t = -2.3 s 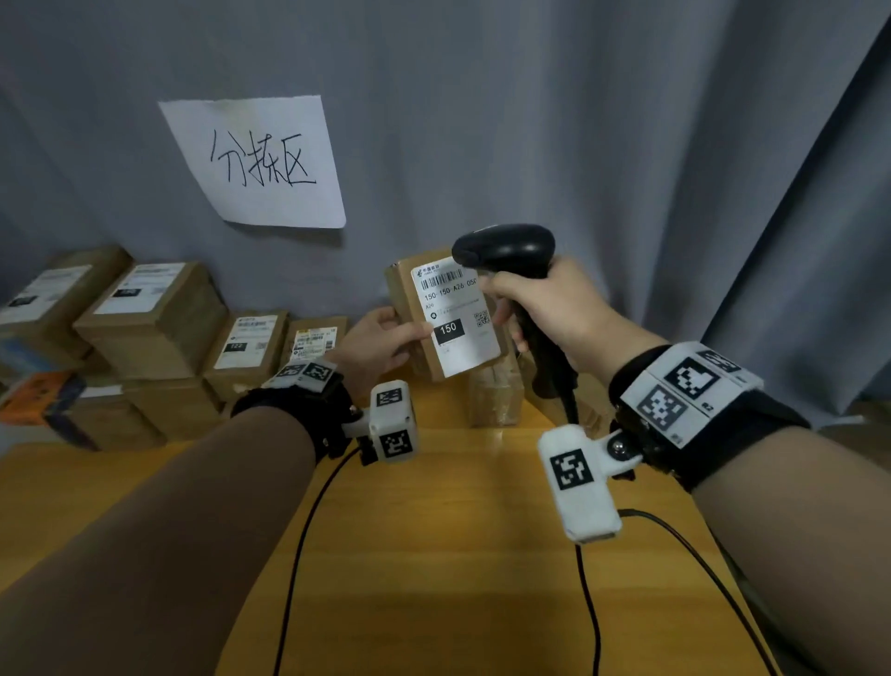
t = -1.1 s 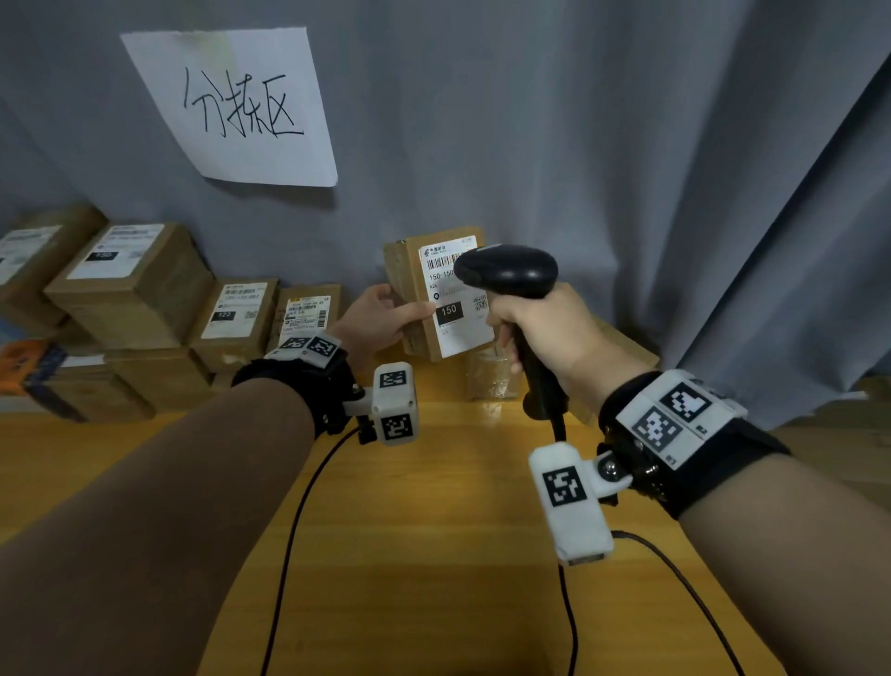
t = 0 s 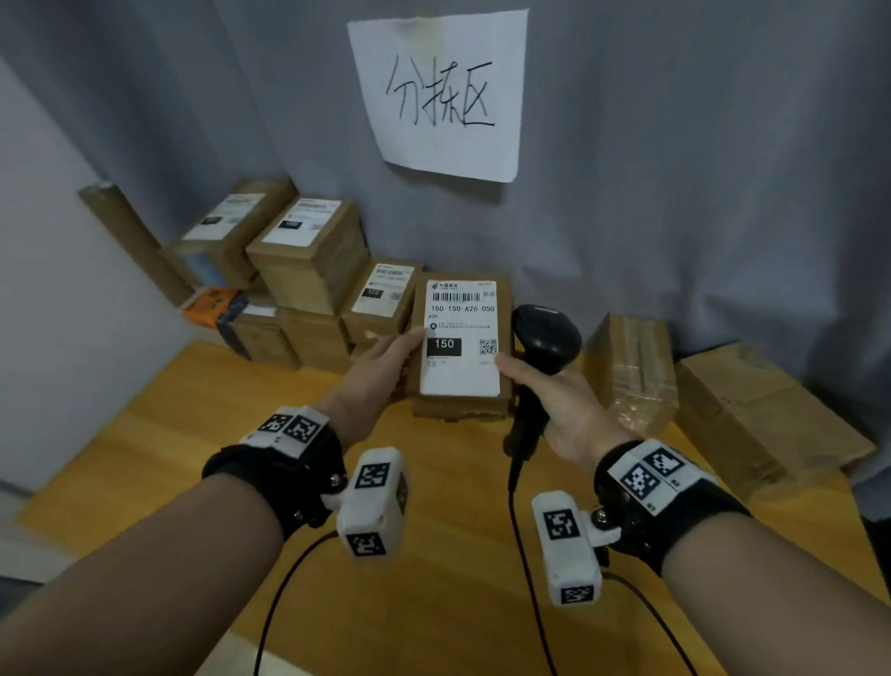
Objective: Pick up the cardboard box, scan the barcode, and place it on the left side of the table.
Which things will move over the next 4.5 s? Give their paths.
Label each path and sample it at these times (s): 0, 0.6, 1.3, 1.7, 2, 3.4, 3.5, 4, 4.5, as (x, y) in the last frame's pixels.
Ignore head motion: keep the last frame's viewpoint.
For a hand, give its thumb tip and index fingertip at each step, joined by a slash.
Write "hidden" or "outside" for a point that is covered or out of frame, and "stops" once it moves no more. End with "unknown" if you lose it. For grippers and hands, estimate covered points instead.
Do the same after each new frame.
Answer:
black handheld barcode scanner: (536, 369) (407, 260) (414, 257) (412, 269) (406, 269) (715, 385) (705, 385) (683, 408) (682, 387)
small cardboard box labeled 150: (462, 344) (361, 251) (373, 261) stops
medium cardboard box labeled 010: (633, 369) (633, 369) (633, 369) (633, 369) (633, 369) (633, 369) (633, 369) (594, 389) (573, 337)
left hand: (422, 327)/(429, 337) (291, 272)/(287, 234) (296, 264)/(306, 245) (292, 264)/(306, 244) (294, 266)/(307, 244) (618, 375)/(587, 367) (621, 369)/(588, 365) (563, 388)/(553, 401) (572, 398)/(540, 350)
right hand: (493, 365)/(496, 348) (364, 236)/(388, 240) (380, 252)/(397, 248) (382, 254)/(399, 262) (373, 258)/(400, 258) (673, 372)/(683, 375) (667, 371)/(678, 376) (643, 409)/(653, 399) (627, 359)/(637, 350)

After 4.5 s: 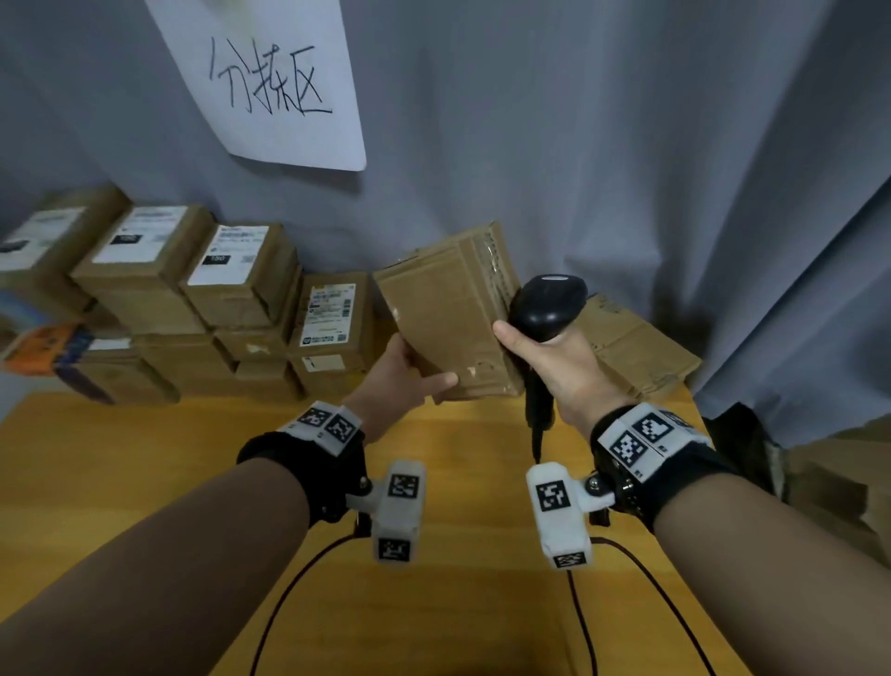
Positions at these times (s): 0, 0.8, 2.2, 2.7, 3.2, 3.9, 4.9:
black handheld barcode scanner: (543, 342) (575, 355) (590, 298) (569, 305) (566, 286) (555, 299) (535, 337)
medium cardboard box labeled 010: (452, 314) (496, 284) (500, 298) (480, 286) (439, 273) (448, 284) (431, 309)
left hand: (456, 371)/(423, 332) (479, 329)/(434, 286) (471, 315)/(449, 290) (459, 294)/(431, 282) (435, 293)/(404, 283) (445, 308)/(436, 296) (391, 305)/(403, 317)
right hand: (493, 326)/(504, 316) (545, 310)/(535, 322) (551, 299)/(552, 289) (515, 291)/(529, 283) (512, 263)/(527, 274) (517, 292)/(522, 310) (495, 309)/(502, 311)

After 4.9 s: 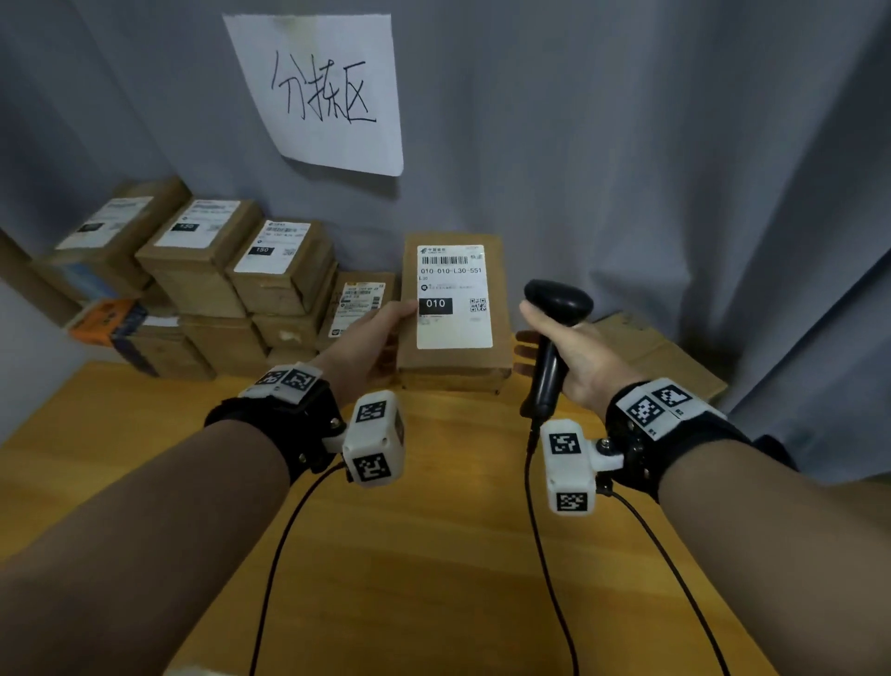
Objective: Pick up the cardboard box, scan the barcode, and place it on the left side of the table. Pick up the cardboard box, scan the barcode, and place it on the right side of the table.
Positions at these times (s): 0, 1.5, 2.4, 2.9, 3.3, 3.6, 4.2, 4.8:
black handheld barcode scanner: (551, 342) (395, 277) (483, 299) (706, 363) (686, 374) (624, 412) (649, 412) (623, 352)
medium cardboard box labeled 010: (454, 309) (365, 282) (351, 274) stops
large cardboard box labeled 150: (654, 360) (654, 360) (654, 360) (654, 360) (631, 371) (590, 395) (568, 408) (521, 324)
left hand: (416, 300)/(426, 313) (270, 286)/(275, 268) (369, 278)/(374, 261) (539, 351)/(530, 335) (595, 399)/(576, 396) (569, 421)/(550, 424) (541, 407)/(521, 422) (461, 320)/(460, 338)
right hand: (514, 310)/(521, 315) (366, 265)/(376, 265) (450, 285)/(467, 281) (655, 363)/(682, 358) (643, 383)/(670, 370) (599, 442)/(630, 398) (610, 410)/(622, 396) (571, 355)/(582, 340)

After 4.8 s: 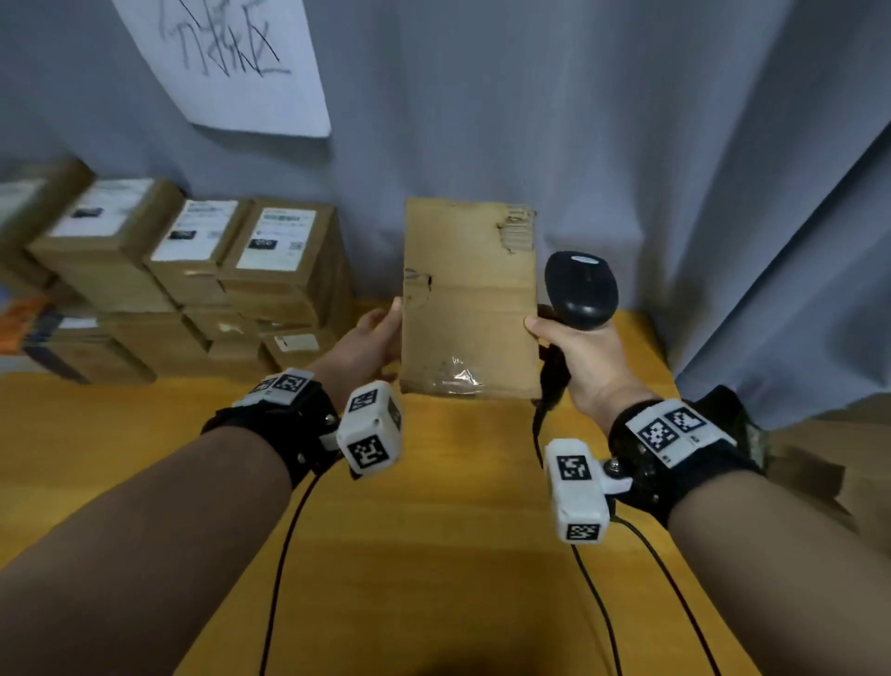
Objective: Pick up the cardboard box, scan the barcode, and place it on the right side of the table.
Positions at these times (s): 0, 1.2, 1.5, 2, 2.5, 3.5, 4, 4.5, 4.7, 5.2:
black handheld barcode scanner: (574, 318) (550, 293) (570, 299) (554, 302) (531, 270) (513, 291) (520, 262) (496, 314) (526, 320) (521, 439)
large cardboard box labeled 150: (471, 297) (446, 283) (468, 291) (456, 285) (419, 265) (419, 256) (419, 274) (430, 286) (420, 315) (412, 384)
left hand: (404, 297)/(407, 317) (410, 294)/(381, 265) (413, 272)/(413, 262) (416, 279)/(410, 278) (393, 279)/(342, 256) (397, 269)/(370, 260) (401, 287)/(358, 260) (404, 292)/(387, 288) (392, 312)/(381, 320) (389, 383)/(361, 378)
right hand: (522, 326)/(532, 309) (511, 297)/(513, 281) (524, 292)/(528, 285) (499, 287)/(515, 277) (492, 273)/(502, 269) (480, 295)/(477, 298) (481, 257)/(485, 262) (462, 312)/(464, 320) (495, 310)/(498, 316) (497, 426)/(503, 422)

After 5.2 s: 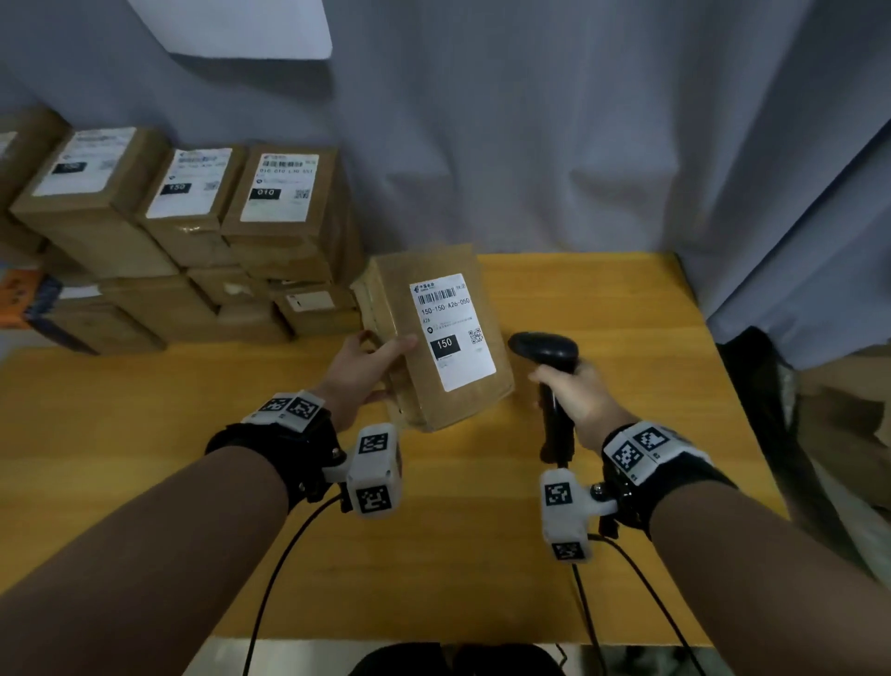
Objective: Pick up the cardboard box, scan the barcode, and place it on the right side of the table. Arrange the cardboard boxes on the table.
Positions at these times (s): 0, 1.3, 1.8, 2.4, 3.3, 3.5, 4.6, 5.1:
black handheld barcode scanner: (554, 387) (550, 425) stops
large cardboard box labeled 150: (436, 337) (264, 210) (230, 166) (572, 240) (608, 295) (636, 295) (627, 273) (627, 273)
left hand: (415, 335)/(382, 332) (137, 202)/(174, 221) (51, 166)/(94, 156) (456, 213)/(454, 227) (504, 259)/(490, 272) (514, 262)/(498, 273) (372, 195)/(372, 196) (222, 198)/(233, 230)
right hand: (529, 375)/(535, 372) (277, 214)/(307, 208) (207, 185)/(257, 190) (609, 234)/(624, 233) (568, 313)/(607, 265) (593, 310)/(633, 265) (444, 213)/(459, 185) (285, 205)/(308, 224)

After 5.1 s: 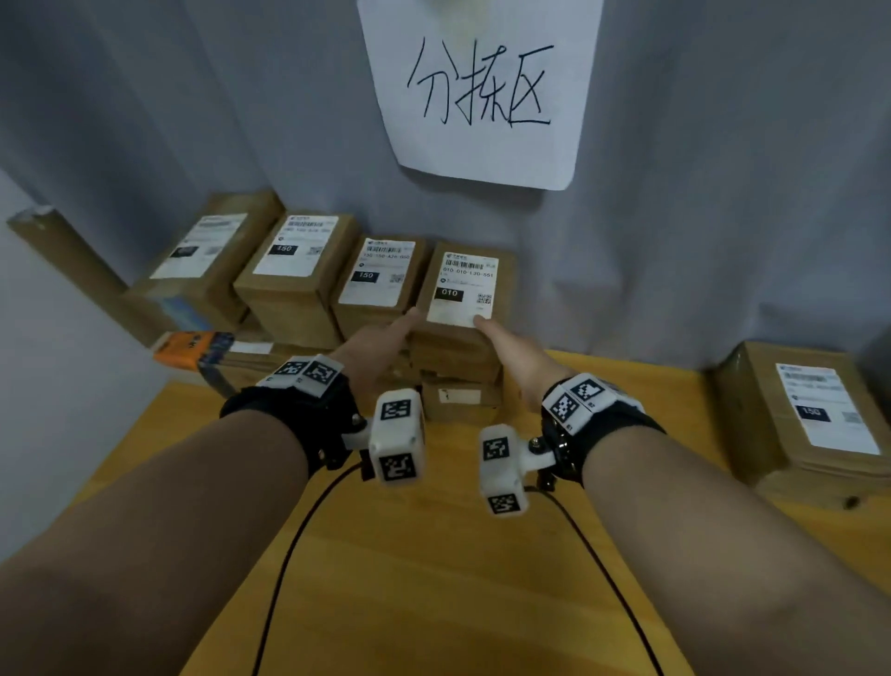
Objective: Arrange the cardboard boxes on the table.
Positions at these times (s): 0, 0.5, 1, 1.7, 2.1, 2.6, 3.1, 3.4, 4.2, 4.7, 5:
small cardboard box labeled 150: (379, 286) (379, 286) (379, 286) (379, 286) (379, 286) (379, 286) (396, 285) (414, 292) (675, 350) (636, 378) (644, 385)
medium cardboard box labeled 010: (465, 304) (588, 319) (680, 391) (703, 390) stops
left hand: (422, 303)/(417, 329) (574, 361)/(548, 352) (672, 411)/(647, 402) (702, 393)/(665, 386) (508, 369)/(498, 361) (307, 356)/(306, 349) (328, 334)/(328, 328) (377, 317)/(364, 312) (657, 360)/(622, 351) (610, 377)/(592, 379) (615, 385)/(596, 385)
right hand: (476, 315)/(481, 327) (621, 369)/(642, 353) (760, 415)/(756, 398) (799, 428)/(820, 391) (594, 373)/(593, 337) (361, 286)/(410, 307) (385, 299)/(410, 312) (405, 329)/(426, 316) (756, 372)/(733, 378) (744, 408)/(737, 386) (736, 423)/(733, 395)

